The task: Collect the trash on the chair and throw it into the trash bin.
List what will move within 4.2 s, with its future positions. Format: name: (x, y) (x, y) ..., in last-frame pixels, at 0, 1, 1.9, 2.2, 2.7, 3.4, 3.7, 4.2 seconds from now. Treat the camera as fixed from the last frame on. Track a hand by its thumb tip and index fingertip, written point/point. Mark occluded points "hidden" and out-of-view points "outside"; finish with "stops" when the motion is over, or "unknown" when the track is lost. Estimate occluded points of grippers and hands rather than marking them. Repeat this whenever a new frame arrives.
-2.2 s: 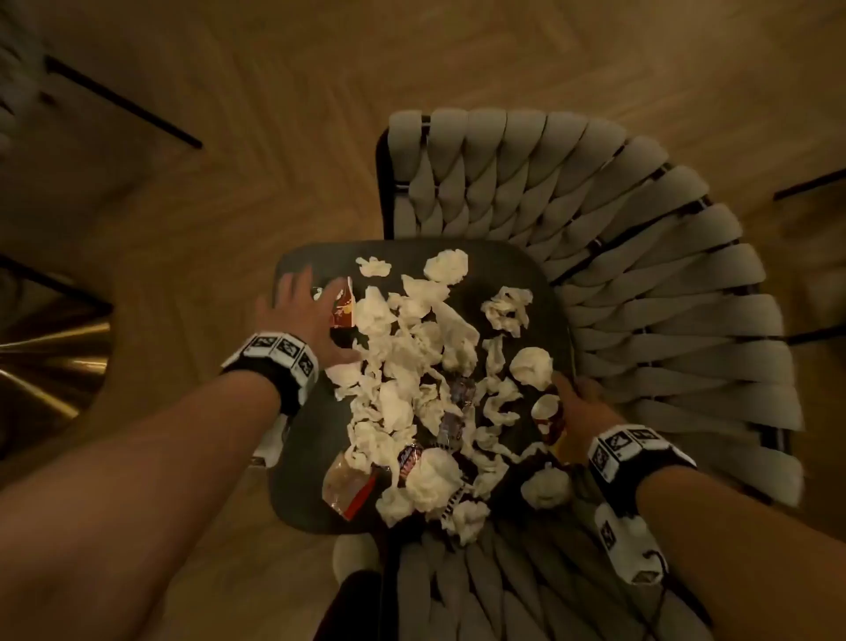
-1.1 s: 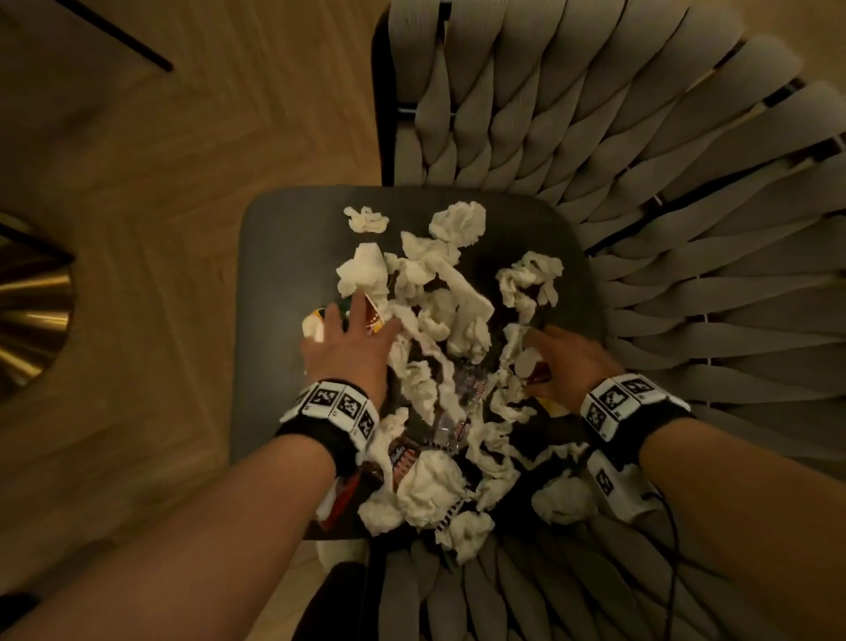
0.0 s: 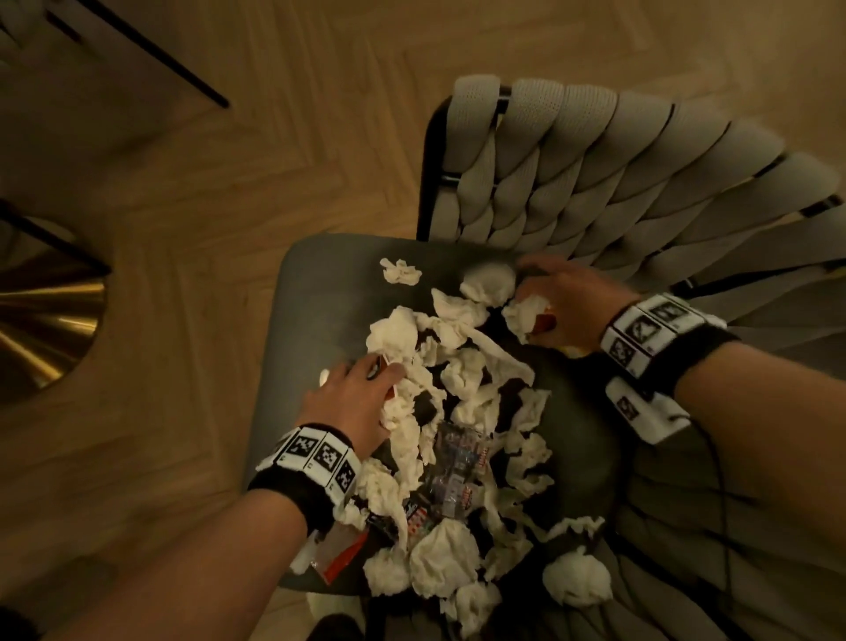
crushed red paper cup with tissues: (383, 373) (345, 473) hidden hidden outside outside hidden hidden
red and yellow paper cup with tissue: (534, 320) (591, 428) outside outside outside outside outside outside
left hand: (391, 425)/(403, 367) (391, 492)/(384, 402) unknown
right hand: (530, 342)/(513, 301) (559, 446)/(563, 399) outside outside outside outside outside outside

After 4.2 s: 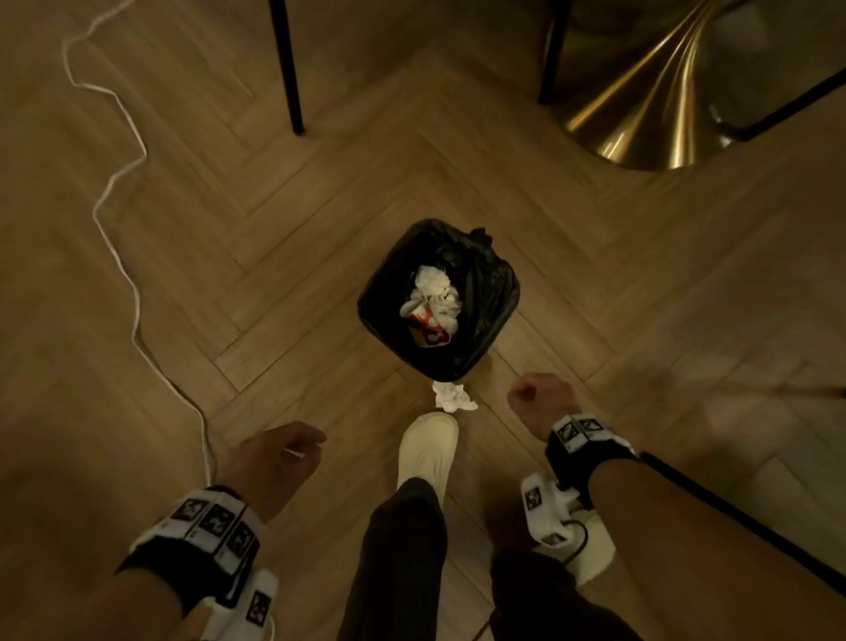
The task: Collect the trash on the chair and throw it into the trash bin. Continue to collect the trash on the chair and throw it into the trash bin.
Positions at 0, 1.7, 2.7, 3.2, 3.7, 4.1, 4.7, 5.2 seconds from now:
small crumpled white tissue: (453, 397) (447, 290) hidden hidden hidden hidden hidden hidden
left hand: (321, 453)/(329, 448) (292, 567)/(288, 559) outside outside outside outside outside outside
right hand: (511, 394)/(511, 400) (439, 331)/(456, 286) outside outside outside outside outside outside

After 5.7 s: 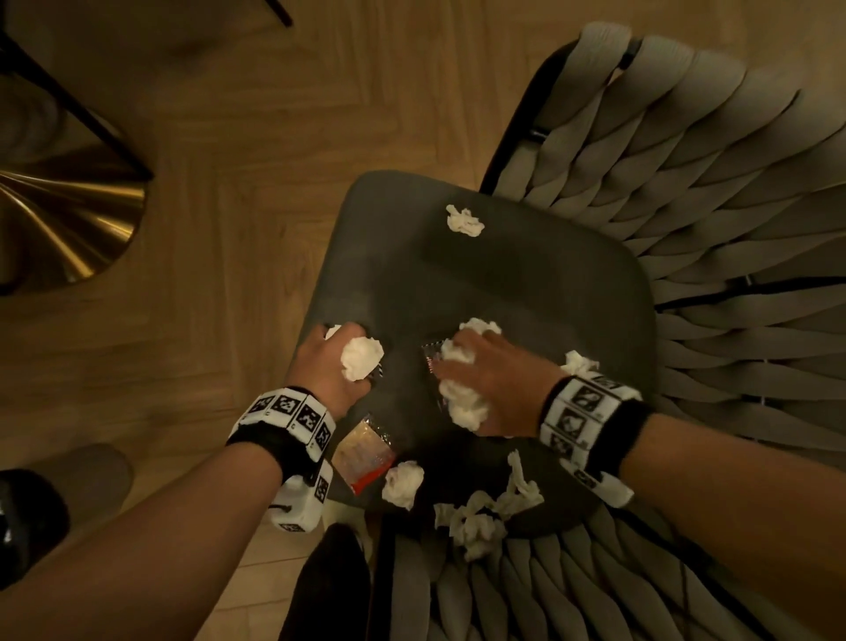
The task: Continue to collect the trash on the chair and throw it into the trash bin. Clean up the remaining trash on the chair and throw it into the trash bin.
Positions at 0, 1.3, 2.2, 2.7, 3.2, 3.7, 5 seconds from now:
tissue wad with striped wrapper: (357, 354) outside outside hidden hidden hidden hidden
bunch of crumpled white tissues: (465, 377) outside outside outside outside outside hidden
clear dark plastic wrapper: (436, 359) outside outside hidden hidden hidden hidden
round white tissue ball: (361, 357) outside hidden hidden hidden hidden hidden
left hand: (370, 382)/(367, 339) outside outside outside outside unknown
right hand: (469, 430)/(435, 375) outside outside outside outside unknown

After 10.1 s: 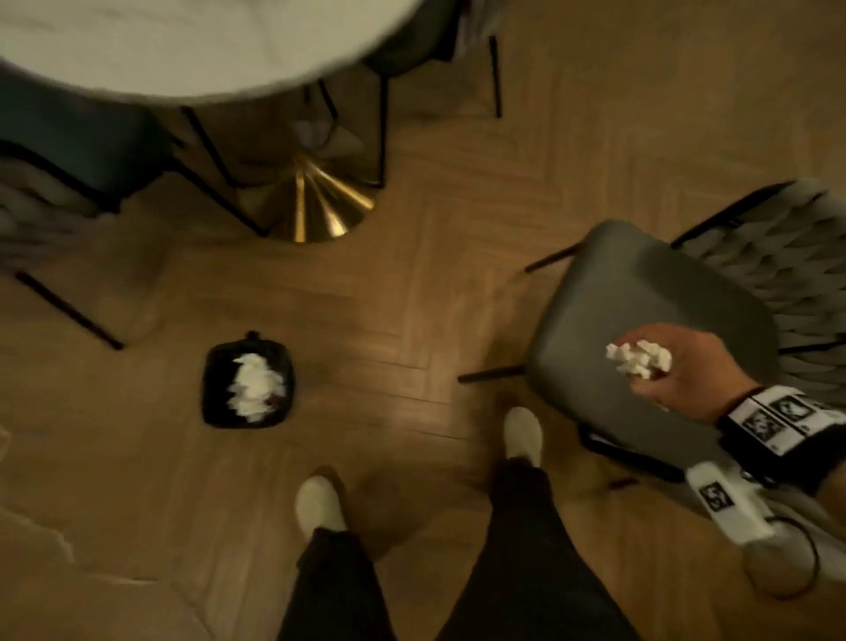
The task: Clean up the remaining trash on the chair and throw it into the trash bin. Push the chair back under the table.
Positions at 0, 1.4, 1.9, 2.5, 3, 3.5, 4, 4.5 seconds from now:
gray woven-back chair: (707, 337) (707, 337) (707, 337) (707, 337) (707, 337) (655, 358) (620, 367) (592, 364)

